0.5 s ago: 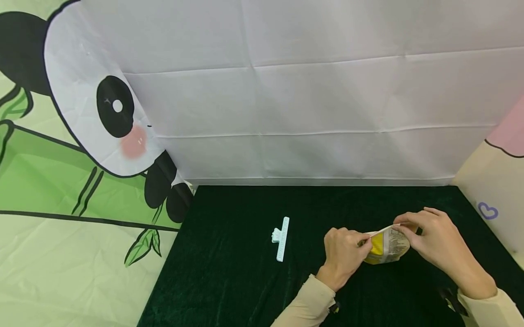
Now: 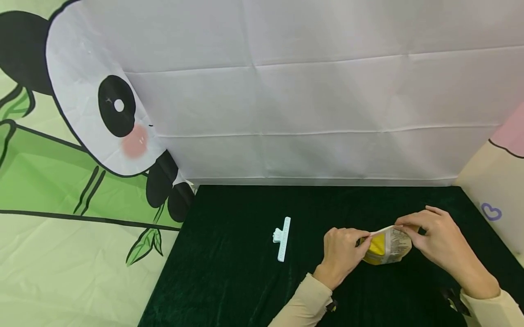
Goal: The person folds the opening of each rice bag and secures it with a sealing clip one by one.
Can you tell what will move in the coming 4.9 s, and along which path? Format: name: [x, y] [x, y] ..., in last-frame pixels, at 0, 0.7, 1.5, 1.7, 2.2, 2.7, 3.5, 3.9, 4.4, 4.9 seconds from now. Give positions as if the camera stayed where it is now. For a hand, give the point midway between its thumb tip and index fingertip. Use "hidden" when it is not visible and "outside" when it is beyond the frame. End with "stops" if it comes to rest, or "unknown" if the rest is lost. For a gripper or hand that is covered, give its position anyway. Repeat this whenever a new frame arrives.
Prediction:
yellow and white rice bag: [388, 246] [387, 253] stops
left hand: [363, 235] [358, 239] [341, 239] [339, 240] [334, 241] [332, 242] [325, 243] [322, 244] [317, 243] [311, 242]

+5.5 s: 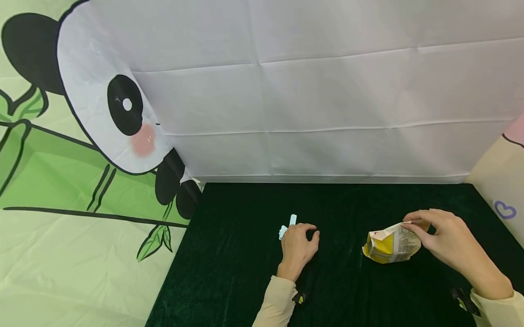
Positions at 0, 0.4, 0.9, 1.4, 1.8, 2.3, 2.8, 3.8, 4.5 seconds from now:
left hand: [310, 229] [305, 227] [299, 225] [293, 224] [287, 223] [284, 224] [281, 224] [277, 227] [283, 224]

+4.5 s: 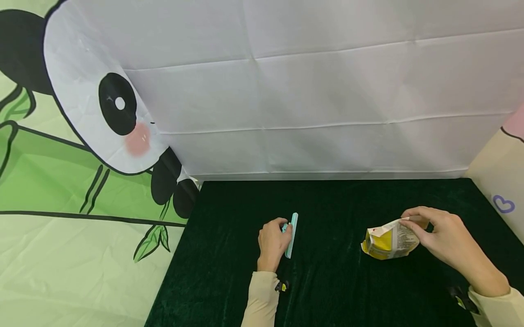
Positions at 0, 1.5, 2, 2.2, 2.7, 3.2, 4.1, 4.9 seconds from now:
light blue sealing clip: [292, 234] [290, 233] [291, 226] [292, 225] [297, 225] [299, 225] [306, 216] [309, 216]
left hand: [282, 222] [284, 224] [286, 221] [287, 221] [289, 220] [291, 220] [295, 217] [298, 217]

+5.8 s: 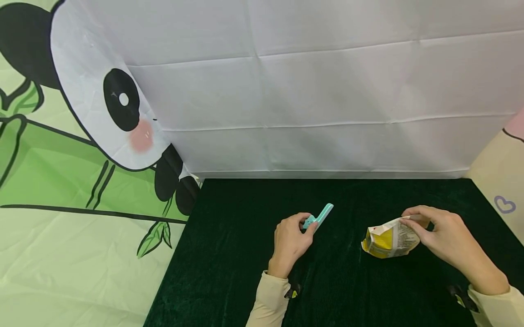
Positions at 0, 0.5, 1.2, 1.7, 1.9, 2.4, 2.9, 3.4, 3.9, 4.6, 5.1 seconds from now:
yellow and white rice bag: [392, 240] [391, 240] [392, 236] [393, 230] [393, 230] [393, 236] [392, 242] [392, 239] [393, 234] [395, 230] [396, 230]
light blue sealing clip: [318, 222] [321, 222] [332, 221] [343, 220] [346, 221] [350, 224] [355, 230] [363, 226] [369, 223] [374, 219] [379, 219]
left hand: [306, 219] [311, 220] [321, 220] [331, 219] [334, 220] [338, 223] [341, 227] [348, 225] [352, 222] [356, 217] [361, 217]

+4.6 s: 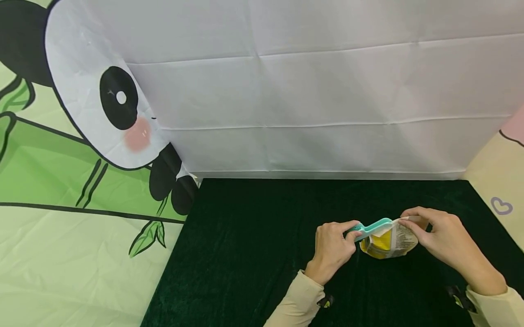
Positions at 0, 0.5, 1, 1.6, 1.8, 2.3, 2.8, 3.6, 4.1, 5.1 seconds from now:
yellow and white rice bag: [391, 241] [392, 241] [393, 239] [394, 237] [394, 238] [393, 248] [391, 261] [393, 258] [394, 253] [397, 252]
light blue sealing clip: [370, 229] [375, 229] [379, 226] [378, 225] [379, 226] [377, 235] [372, 248] [373, 248] [375, 243] [381, 242]
left hand: [352, 226] [357, 226] [359, 224] [361, 223] [361, 224] [359, 233] [356, 244] [357, 244] [358, 242] [363, 238]
right hand: [394, 221] [395, 221] [396, 219] [395, 217] [395, 219] [400, 222] [400, 245] [392, 259] [393, 255] [393, 255]

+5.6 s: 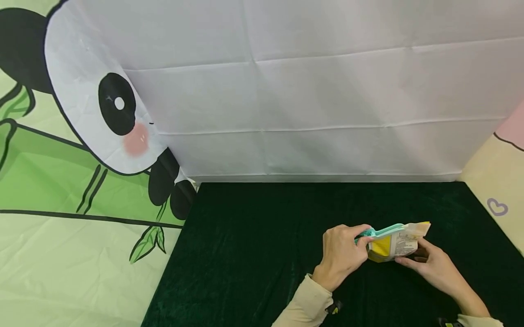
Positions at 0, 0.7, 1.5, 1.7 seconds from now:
yellow and white rice bag: [395, 243] [393, 230] [395, 236] hidden
light blue sealing clip: [381, 233] [382, 219] [384, 224] hidden
left hand: [363, 230] [365, 218] [366, 224] unknown
right hand: [391, 247] [391, 233] [391, 240] unknown

